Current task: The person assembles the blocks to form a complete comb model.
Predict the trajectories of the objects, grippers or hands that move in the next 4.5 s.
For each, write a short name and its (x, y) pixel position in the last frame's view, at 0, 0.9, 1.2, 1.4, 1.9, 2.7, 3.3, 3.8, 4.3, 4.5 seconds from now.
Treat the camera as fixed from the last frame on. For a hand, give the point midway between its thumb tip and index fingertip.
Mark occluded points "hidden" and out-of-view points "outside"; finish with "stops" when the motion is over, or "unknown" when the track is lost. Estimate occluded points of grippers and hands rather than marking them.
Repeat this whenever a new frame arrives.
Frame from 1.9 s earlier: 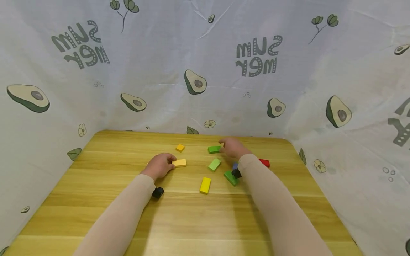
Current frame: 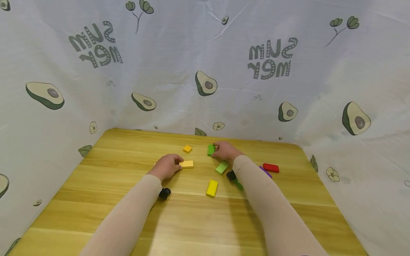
pale orange rectangular block: (186, 164) (186, 164) (186, 164) (186, 164) (186, 164) (186, 164) (187, 164) (189, 164) (203, 162) (204, 161)
left hand: (190, 165) (190, 165) (190, 165) (190, 166) (190, 166) (190, 165) (190, 165) (193, 166) (209, 164) (211, 164)
right hand: (220, 150) (217, 148) (217, 148) (217, 148) (231, 149) (276, 163) (283, 170) stops

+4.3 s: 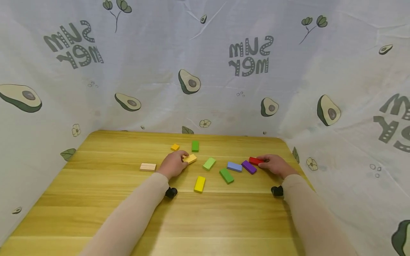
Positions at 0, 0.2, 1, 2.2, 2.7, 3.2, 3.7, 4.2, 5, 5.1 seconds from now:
left hand: (196, 160) (197, 161) (201, 161) (201, 157) (201, 157) (201, 157) (201, 157) (203, 163) (214, 167) (216, 166)

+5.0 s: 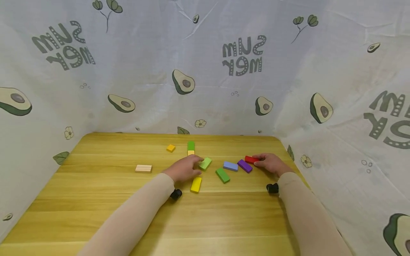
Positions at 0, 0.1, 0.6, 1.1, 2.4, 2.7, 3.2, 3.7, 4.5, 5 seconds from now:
light green rectangular block: (206, 164) (206, 164) (206, 164) (206, 163) (190, 173) (192, 174) (192, 171) (190, 170) stops
left hand: (210, 167) (212, 165) (214, 165) (214, 166) (196, 176) (199, 175) (198, 171) stops

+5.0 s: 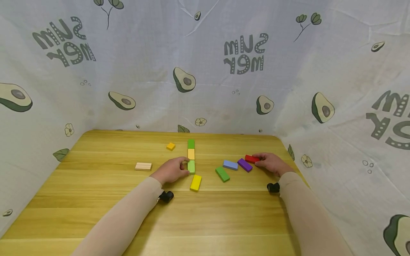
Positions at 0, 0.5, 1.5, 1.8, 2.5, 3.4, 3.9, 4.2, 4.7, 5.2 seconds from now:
left hand: (197, 168) (196, 167) (197, 166) (189, 153) (177, 146) stops

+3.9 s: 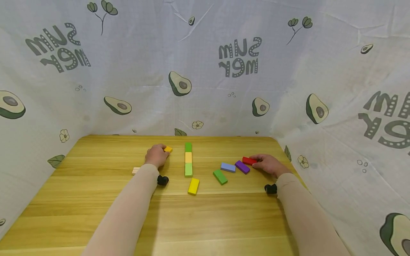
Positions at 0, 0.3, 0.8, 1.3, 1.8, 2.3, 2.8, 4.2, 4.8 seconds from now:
small orange square block: (168, 149) (168, 149) (168, 149) (169, 150) (174, 161) (180, 174) (184, 181) (188, 180) (188, 179)
left hand: (174, 150) (174, 151) (174, 150) (175, 151) (180, 162) (187, 175) (191, 182) stops

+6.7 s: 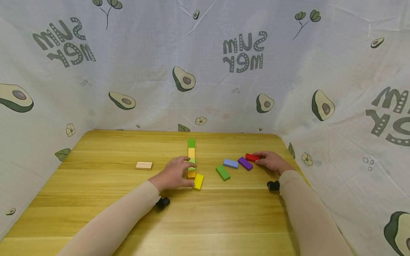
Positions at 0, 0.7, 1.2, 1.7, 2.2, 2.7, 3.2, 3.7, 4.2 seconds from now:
yellow rectangular block: (199, 181) (198, 182) (198, 180) (194, 180) (188, 190) (188, 190) (189, 187) stops
left hand: (203, 177) (206, 183) (206, 182) (202, 183) (195, 193) (196, 192) (196, 190) stops

